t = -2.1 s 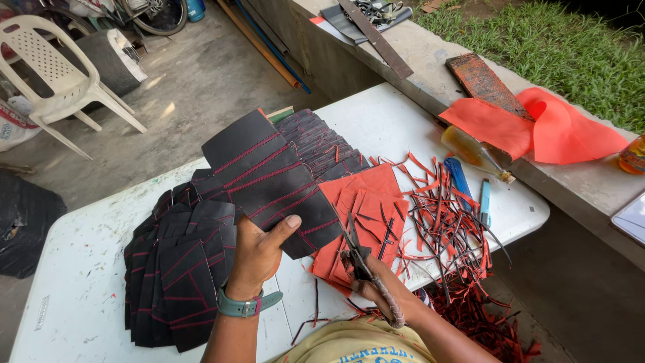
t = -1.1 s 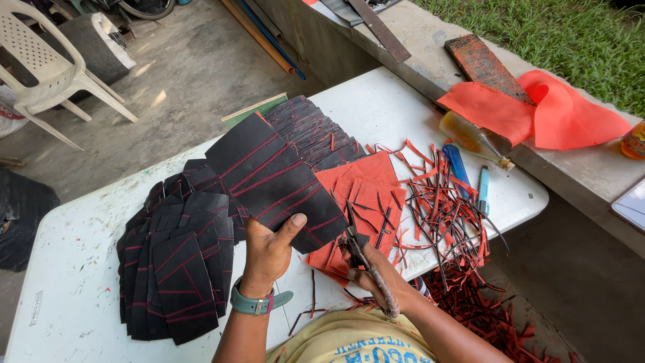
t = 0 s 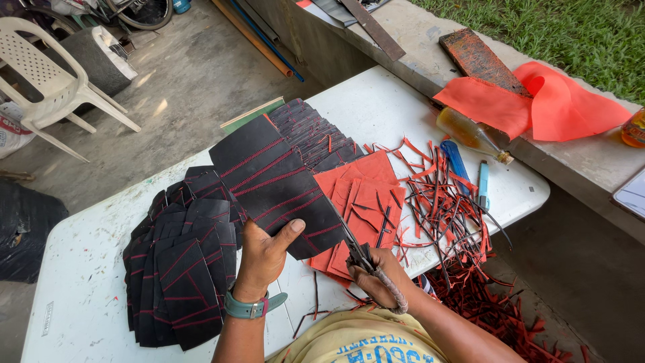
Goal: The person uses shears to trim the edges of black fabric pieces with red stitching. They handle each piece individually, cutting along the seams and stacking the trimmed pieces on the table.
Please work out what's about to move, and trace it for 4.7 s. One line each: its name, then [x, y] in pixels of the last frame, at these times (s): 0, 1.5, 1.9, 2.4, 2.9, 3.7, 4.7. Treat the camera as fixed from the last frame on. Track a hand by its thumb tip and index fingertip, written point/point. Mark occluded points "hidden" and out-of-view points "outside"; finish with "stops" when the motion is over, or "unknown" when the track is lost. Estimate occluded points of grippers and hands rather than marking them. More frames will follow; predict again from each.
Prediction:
large metal shears: [359, 252] [356, 242] [365, 229] [375, 227] [425, 194] [481, 205] [466, 241]
black red-stitched fabric piece with orange backing: [278, 188] [322, 232] [345, 255] [340, 259] [322, 265] [179, 315] [246, 280]
left hand: [300, 223]/[297, 201] [308, 219]/[295, 187] [327, 236]/[319, 204] [326, 241]/[320, 208] [319, 247]/[311, 218] [170, 297]/[155, 272] [376, 246]/[379, 242]
right hand: [358, 276]/[360, 276] [347, 267]/[334, 238] [351, 247]/[338, 223] [356, 243]/[356, 247] [389, 217]/[399, 210] [482, 226]/[492, 220] [484, 252]/[493, 242]

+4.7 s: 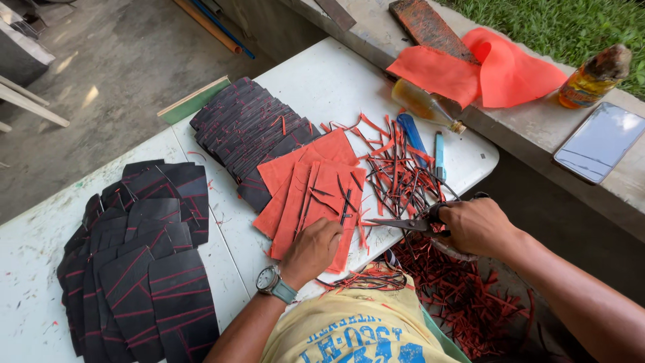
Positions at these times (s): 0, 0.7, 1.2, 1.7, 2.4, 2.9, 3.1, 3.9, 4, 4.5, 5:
large metal shears: [423, 224] [422, 221] [424, 220] [415, 225] [397, 227] [445, 205] [437, 194] [413, 161] [378, 192] [315, 217] [313, 220]
black red-stitched fabric piece with orange backing: [331, 214] [331, 214] [331, 214] [331, 214] [331, 214] [331, 217] [333, 213] [253, 183] [248, 186] [223, 204] [219, 210]
left hand: [336, 239]/[339, 234] [337, 236]/[340, 234] [344, 240]/[342, 239] [334, 230]/[330, 230] [331, 231]/[327, 232] [355, 254]/[340, 241] [330, 228]/[325, 228] [314, 207]/[313, 185] [295, 194]/[287, 172] [285, 182]/[266, 165] [290, 184]/[267, 169]
right hand: [440, 233]/[447, 222] [446, 229]/[449, 219] [437, 234]/[452, 218] [423, 236]/[439, 221] [406, 225]/[415, 217] [440, 221]/[449, 213] [429, 224]/[427, 211] [385, 199]/[377, 196] [368, 207]/[356, 213] [311, 243]/[308, 228] [310, 242]/[314, 239]

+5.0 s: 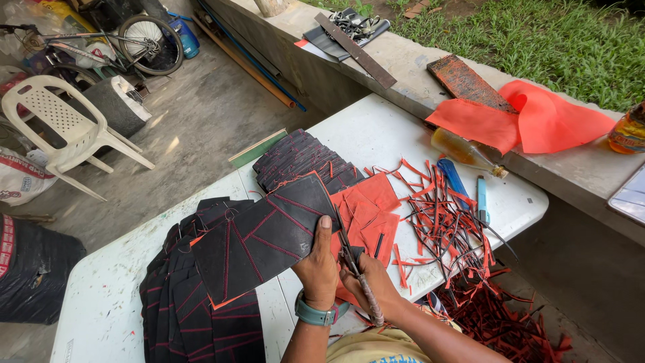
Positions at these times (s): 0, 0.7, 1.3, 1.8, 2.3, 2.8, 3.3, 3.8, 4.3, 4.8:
large metal shears: [349, 254] [353, 250] [358, 253] [368, 247] [363, 255] [357, 256] [356, 260] [358, 263] stops
black red-stitched fabric piece with orange backing: [265, 240] [266, 245] [278, 247] [285, 244] [249, 189] [266, 200] [266, 205] [273, 201] [280, 215] [288, 218]
left hand: [325, 219]/[306, 205] [316, 225]/[307, 215] [326, 239]/[310, 221] [333, 245]/[324, 225] [279, 231]/[270, 205] [294, 234]/[291, 220] [295, 239]/[296, 233] [289, 230]/[285, 204] [294, 237]/[288, 214] [289, 229]/[283, 202]
right hand: [345, 275]/[349, 272] [342, 266]/[347, 269] [347, 266]/[346, 271] [358, 263]/[358, 272] [361, 286]/[355, 273] [351, 283]/[350, 270] [356, 285]/[357, 281] [357, 283]/[361, 288] [356, 288]/[355, 283] [354, 290]/[358, 294]

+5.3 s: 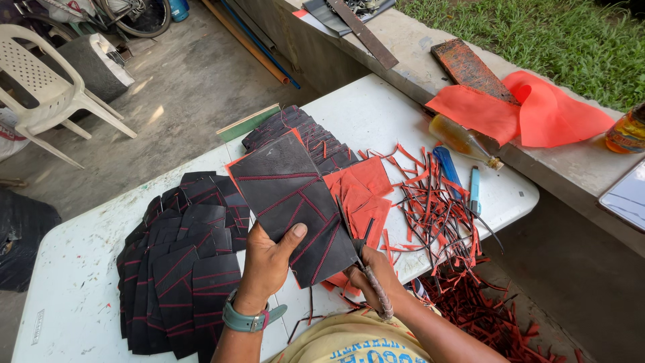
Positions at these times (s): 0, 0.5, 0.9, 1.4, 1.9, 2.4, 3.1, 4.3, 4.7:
large metal shears: [358, 252] [360, 250] [360, 251] [361, 248] [364, 245] [365, 243] [414, 189] [346, 244] [351, 239]
black red-stitched fabric piece with orange backing: [293, 208] [305, 222] [308, 228] [317, 238] [333, 261] [337, 271] [307, 269] [252, 226] [266, 231]
left hand: [303, 226]/[300, 207] [315, 237]/[312, 216] [319, 245]/[316, 222] [318, 247]/[314, 219] [323, 239]/[312, 209] [329, 247]/[319, 216] [323, 228]/[316, 196] [313, 216]/[308, 199] [318, 223]/[314, 208]
right hand: [350, 267]/[346, 266] [346, 262]/[342, 252] [347, 264]/[340, 258] [340, 268]/[338, 261] [340, 266]/[336, 253] [350, 255]/[343, 258] [378, 225]/[368, 211] [337, 261]/[343, 271] [340, 254]/[342, 256]

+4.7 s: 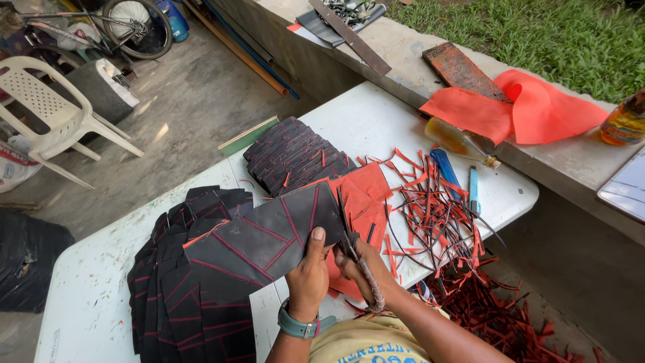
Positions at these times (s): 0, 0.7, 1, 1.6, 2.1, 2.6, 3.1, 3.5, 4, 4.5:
large metal shears: [350, 244] [356, 246] [359, 250] [349, 261] [349, 258] [351, 263] [354, 262] [358, 267] [362, 264] [352, 253]
black red-stitched fabric piece with orange backing: [265, 240] [282, 243] [259, 201] [257, 201] [260, 204] [267, 204] [282, 215] [288, 216] [302, 223] [306, 227]
left hand: [315, 230]/[312, 216] [325, 241]/[324, 226] [281, 237]/[276, 210] [284, 234]/[284, 214] [289, 236]/[290, 221] [293, 235]/[291, 216] [304, 246]/[301, 223] [307, 246]/[303, 224] [316, 256]/[313, 228] [304, 237]/[288, 208]
right hand: [339, 260]/[342, 261] [346, 260]/[350, 270] [360, 277]/[353, 271] [350, 292]/[338, 274] [350, 287]/[344, 278] [359, 291]/[357, 289] [359, 288]/[353, 281] [362, 291]/[363, 293] [358, 283]/[367, 289] [344, 277]/[329, 248]

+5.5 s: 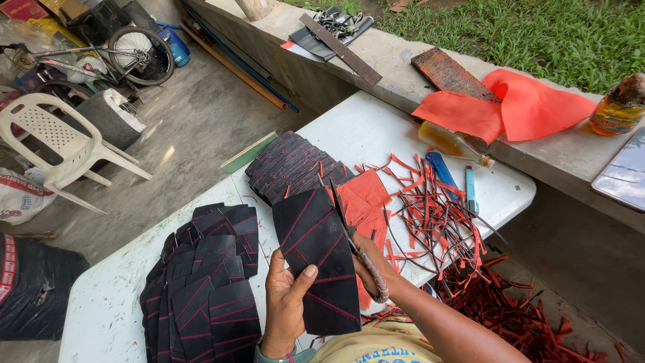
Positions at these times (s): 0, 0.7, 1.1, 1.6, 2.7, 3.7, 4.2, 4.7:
large metal shears: [350, 238] [355, 239] [400, 174] [414, 201] [380, 217] [452, 215] [457, 211] [480, 195]
black red-stitched fabric piece with orange backing: [319, 260] [319, 265] [327, 277] [267, 293] [227, 329] stops
left hand: [314, 266]/[303, 239] [314, 270]/[304, 243] [321, 280]/[313, 251] [267, 290]/[284, 262] [319, 348]/[320, 338] [361, 273]/[353, 240] [349, 280]/[343, 264] [353, 261]/[353, 248]
right hand: [336, 251]/[330, 241] [339, 247]/[345, 255] [366, 196]/[378, 194] [400, 212]/[405, 219] [381, 224]/[385, 220] [444, 234]/[456, 219] [459, 228]/[470, 216] [476, 213]/[498, 205]

